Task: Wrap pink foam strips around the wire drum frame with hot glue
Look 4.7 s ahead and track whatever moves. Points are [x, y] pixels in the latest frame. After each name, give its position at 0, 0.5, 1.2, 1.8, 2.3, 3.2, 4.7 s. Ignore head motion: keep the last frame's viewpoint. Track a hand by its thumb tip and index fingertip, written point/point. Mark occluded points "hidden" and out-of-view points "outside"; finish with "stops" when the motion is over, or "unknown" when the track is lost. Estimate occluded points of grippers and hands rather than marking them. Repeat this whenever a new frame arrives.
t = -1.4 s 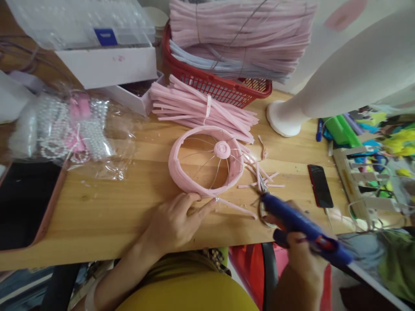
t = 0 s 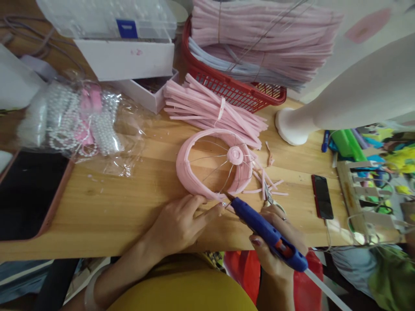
blue hot glue gun: [269, 233] [275, 233] [280, 232] [302, 234] [331, 192] [315, 197] [315, 197]
pink-wrapped wire drum frame: [215, 165] [214, 165] [214, 165] [215, 166] [215, 167] [216, 169] [222, 180]
pink foam strip: [235, 205] [235, 205] [235, 205] [235, 205] [235, 205] [235, 205] [250, 196]
left hand: [206, 215]/[221, 205] [203, 212]/[221, 204] [202, 212]/[220, 203] [201, 212]/[221, 203] [199, 211]/[222, 200] [199, 212]/[225, 201] [233, 176]/[242, 177]

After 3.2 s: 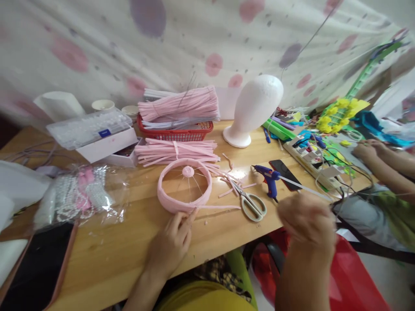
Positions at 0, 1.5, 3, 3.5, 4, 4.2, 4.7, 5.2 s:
pink foam strip: [217, 207] [219, 195] [215, 194] [213, 197] [209, 201] stops
left hand: [185, 225]/[198, 205] [195, 185]/[201, 183] [172, 227]/[180, 204] [173, 227]/[179, 204] [166, 221]/[168, 198] [163, 218]/[169, 195] [163, 223]/[174, 200] [169, 229]/[177, 204]
right hand: [268, 198]/[250, 213] [210, 198]/[215, 202] [207, 198]/[209, 199] [208, 198]/[209, 199] [213, 200]/[199, 204] stops

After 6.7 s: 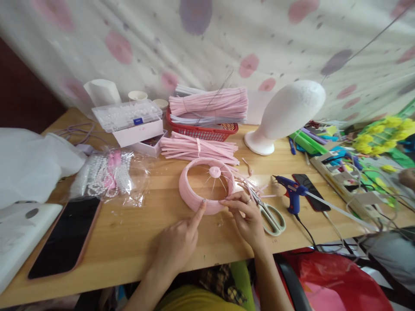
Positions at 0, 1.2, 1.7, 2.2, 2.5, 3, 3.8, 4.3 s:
blue hot glue gun: [292, 190] [292, 190] [292, 190] [292, 190] [292, 190] [293, 186] [250, 241] [245, 240]
pink-wrapped wire drum frame: [207, 186] [201, 193] stops
pink foam strip: [222, 203] [212, 219] [211, 222] [224, 229] [223, 230] [218, 228] [211, 226] [210, 224]
left hand: [189, 228]/[203, 206] [198, 225]/[204, 211] [197, 226]/[204, 215] [203, 224]/[204, 218] [202, 224]/[203, 218] [200, 225]/[205, 220] [200, 225]/[201, 214] [200, 225]/[200, 220]
right hand: [231, 204]/[220, 204] [220, 224]/[216, 224] [218, 227]/[213, 228] [245, 217]/[245, 220] [292, 204]/[297, 214] [282, 184]/[285, 192] [235, 245]/[241, 246] [230, 244]/[240, 246]

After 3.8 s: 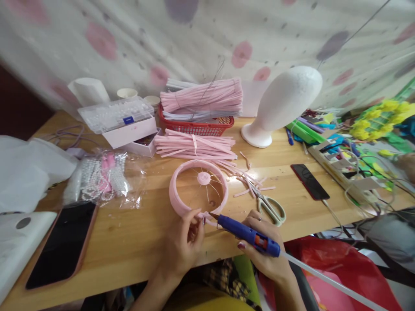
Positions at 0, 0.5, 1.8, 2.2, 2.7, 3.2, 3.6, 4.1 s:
blue hot glue gun: [250, 235] [245, 234] [246, 235] [255, 231] [295, 183] [288, 183] stops
pink foam strip: [211, 222] [210, 220] [210, 220] [216, 223] [216, 224] [219, 223] [213, 213] [216, 210]
left hand: [199, 222]/[200, 211] [200, 221]/[199, 216] [200, 221]/[199, 218] [200, 221]/[200, 218] [199, 221]/[199, 219] [201, 217]/[198, 217] [189, 214]/[189, 211] [208, 184]/[212, 173]
right hand: [235, 240]/[242, 240] [230, 239]/[241, 240] [230, 235]/[239, 237] [239, 230]/[244, 230] [284, 178]/[281, 189] [233, 229]/[236, 222] [225, 213]/[225, 219] [223, 205]/[220, 203]

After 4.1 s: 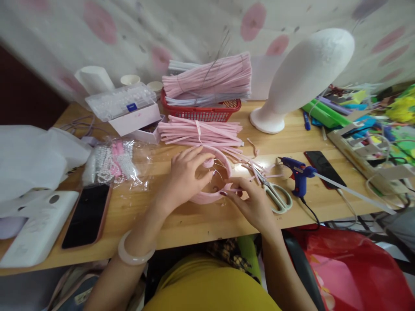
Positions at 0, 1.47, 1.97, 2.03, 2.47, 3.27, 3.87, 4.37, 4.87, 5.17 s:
left hand: [210, 170]/[214, 159] [183, 200]/[195, 188] unknown
right hand: [224, 190]/[222, 188] [223, 193]/[222, 198] stops

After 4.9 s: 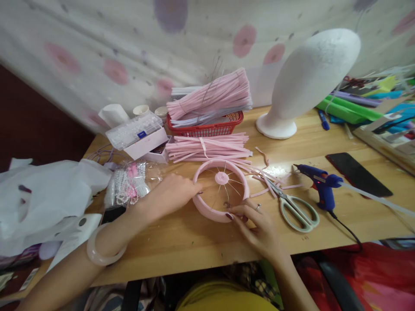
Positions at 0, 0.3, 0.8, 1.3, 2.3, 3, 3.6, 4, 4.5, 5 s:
left hand: [194, 190]/[199, 196] [198, 190]/[192, 197] [170, 173]/[154, 197] [218, 167]/[216, 175] [256, 173]/[251, 180] [149, 177]/[152, 186] [205, 153]/[219, 147] [208, 165]/[226, 160] [223, 163]/[224, 165] [219, 163]/[227, 166]

